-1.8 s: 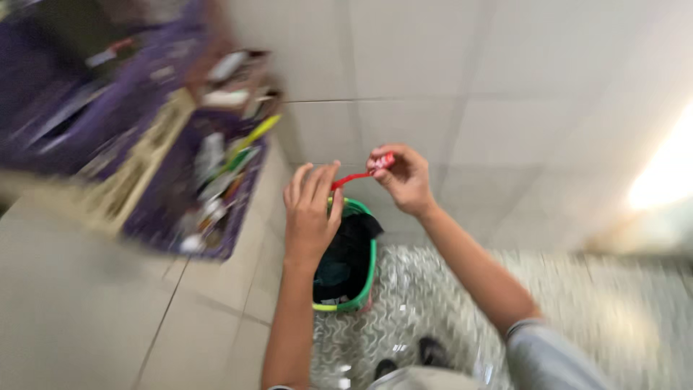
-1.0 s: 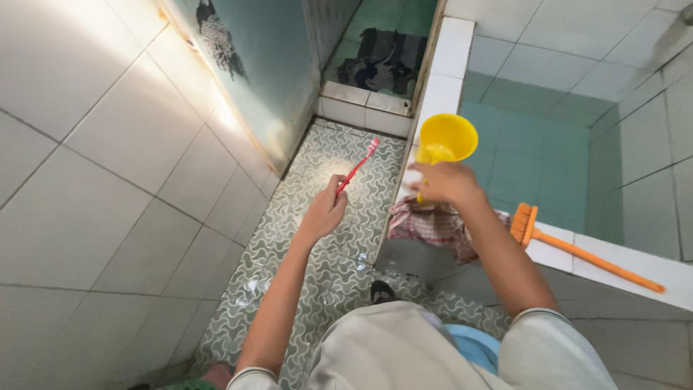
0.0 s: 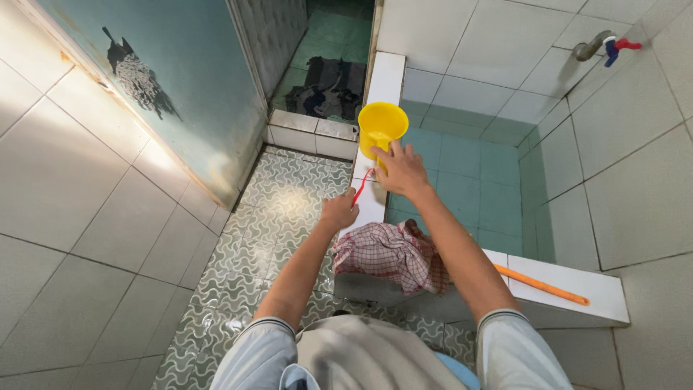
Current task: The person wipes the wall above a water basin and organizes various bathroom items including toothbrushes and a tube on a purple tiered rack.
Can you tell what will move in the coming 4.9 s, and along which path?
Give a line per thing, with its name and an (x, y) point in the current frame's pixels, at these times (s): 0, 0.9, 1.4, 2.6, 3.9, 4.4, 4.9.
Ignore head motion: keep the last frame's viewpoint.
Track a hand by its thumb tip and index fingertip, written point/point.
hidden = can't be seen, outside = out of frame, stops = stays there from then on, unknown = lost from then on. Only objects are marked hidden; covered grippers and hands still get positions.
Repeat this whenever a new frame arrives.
green and white toothpaste tube: hidden hidden hidden hidden (161, 300) (364, 229) (382, 203)
left hand: (356, 207)/(351, 195) (170, 311)/(140, 289) outside unknown
right hand: (380, 173)/(377, 154) (205, 265)/(183, 263) outside unknown

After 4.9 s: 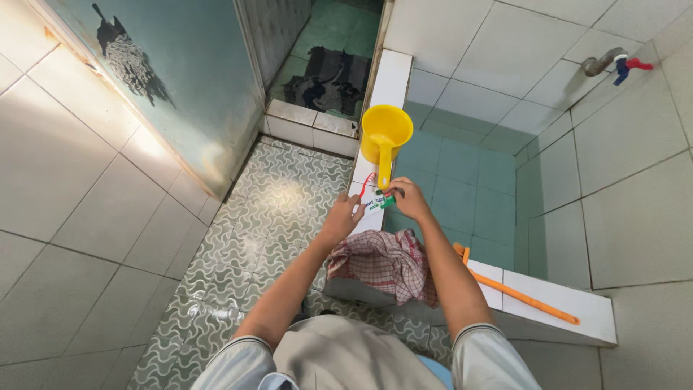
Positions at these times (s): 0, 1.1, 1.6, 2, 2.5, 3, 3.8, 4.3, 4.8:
green and white toothpaste tube: (376, 204) (375, 186) stops
blue razor: hidden hidden hidden hidden hidden hidden (105, 327) (324, 217) (369, 195)
left hand: (363, 208)/(359, 205) (205, 276)/(203, 265) outside unknown
right hand: (395, 192)/(388, 189) (275, 235)/(267, 242) (111, 375)/outside outside unknown

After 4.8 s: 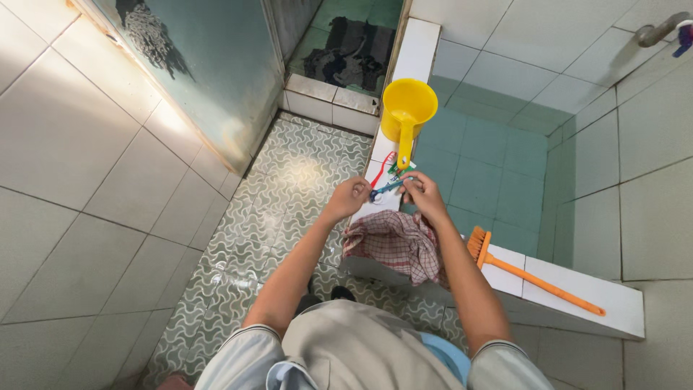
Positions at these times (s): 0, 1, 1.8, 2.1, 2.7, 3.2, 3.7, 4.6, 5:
blue razor: (387, 188) (391, 187) hidden hidden hidden hidden hidden hidden (362, 192)
yellow toothbrush: hidden hidden hidden hidden hidden hidden hidden outside (88, 320)
left hand: (369, 188)/(369, 188) (372, 187)/(371, 173) outside outside unknown
right hand: (405, 181)/(401, 179) (402, 187)/(398, 180) (193, 323)/(168, 323) outside unknown

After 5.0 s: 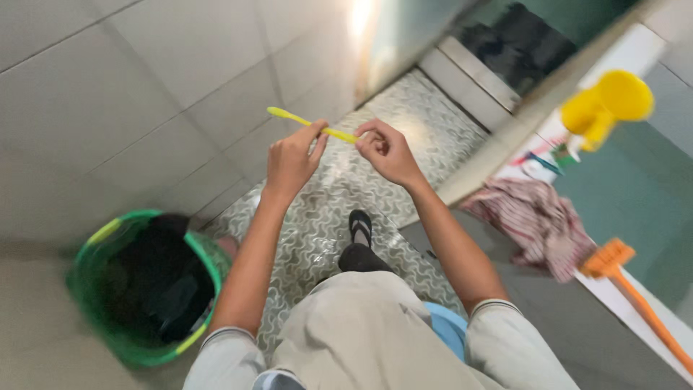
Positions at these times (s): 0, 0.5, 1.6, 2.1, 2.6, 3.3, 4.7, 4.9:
yellow toothbrush: (316, 127) (547, 186) (534, 163) (540, 158) stops
left hand: (324, 139)/(322, 125) (519, 183)/(513, 175) (509, 158)/(511, 149) (522, 129)/(528, 100) (317, 198)/(308, 168) outside outside (16, 241)/outside
right hand: (359, 143)/(356, 137) (584, 195)/(577, 196) (567, 175)/(570, 172) (627, 140)/(638, 130) (385, 164)/(380, 152) outside outside (59, 222)/outside

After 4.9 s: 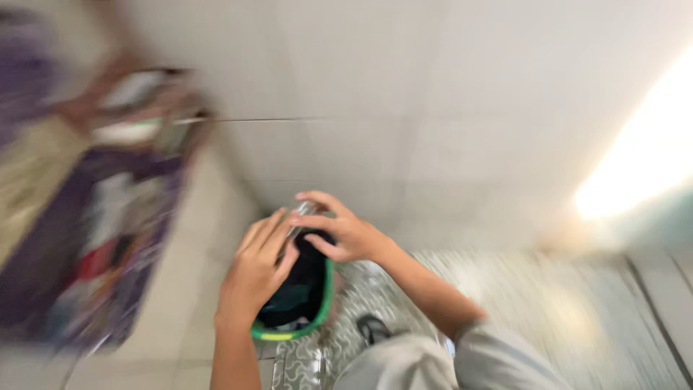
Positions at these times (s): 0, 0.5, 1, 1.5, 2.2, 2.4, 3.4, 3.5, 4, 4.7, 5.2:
small clear bottle with white cap: (300, 220) (547, 335) outside outside outside outside hidden hidden hidden hidden hidden
red and white toothpaste tube: (105, 233) (105, 233) (105, 233) (105, 233) (105, 233) (105, 233) (105, 233) (105, 233) (105, 233) (62, 227) (214, 191)
left hand: (293, 244)/(291, 215) (531, 351)/(542, 311) outside outside outside outside (344, 316)/(350, 292) (281, 323)/(281, 301) (57, 320)/(43, 302) (49, 263)/(30, 245) (186, 262)/(163, 223)
right hand: (312, 239)/(296, 222) (526, 346)/(544, 325) outside outside outside outside (400, 299)/(384, 290) (347, 292)/(327, 286) (164, 287)/(124, 287) (147, 256)/(95, 260) (236, 230)/(239, 160)

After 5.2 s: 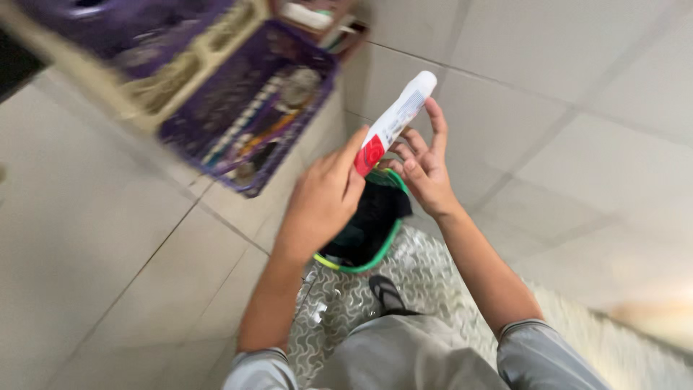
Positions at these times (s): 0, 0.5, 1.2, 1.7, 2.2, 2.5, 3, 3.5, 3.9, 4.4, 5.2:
red and white toothpaste tube: (394, 122) (569, 298) outside outside outside outside outside outside hidden hidden hidden
left hand: (357, 172)/(361, 128) (543, 323)/(560, 290) outside outside outside outside outside outside (589, 386)/(609, 363) (355, 271)/(366, 250) (244, 163)/(245, 155)
right hand: (404, 166)/(430, 105) (575, 303)/(590, 288) outside outside outside outside outside outside outside (484, 283)/(476, 260) (331, 214)/(318, 186)

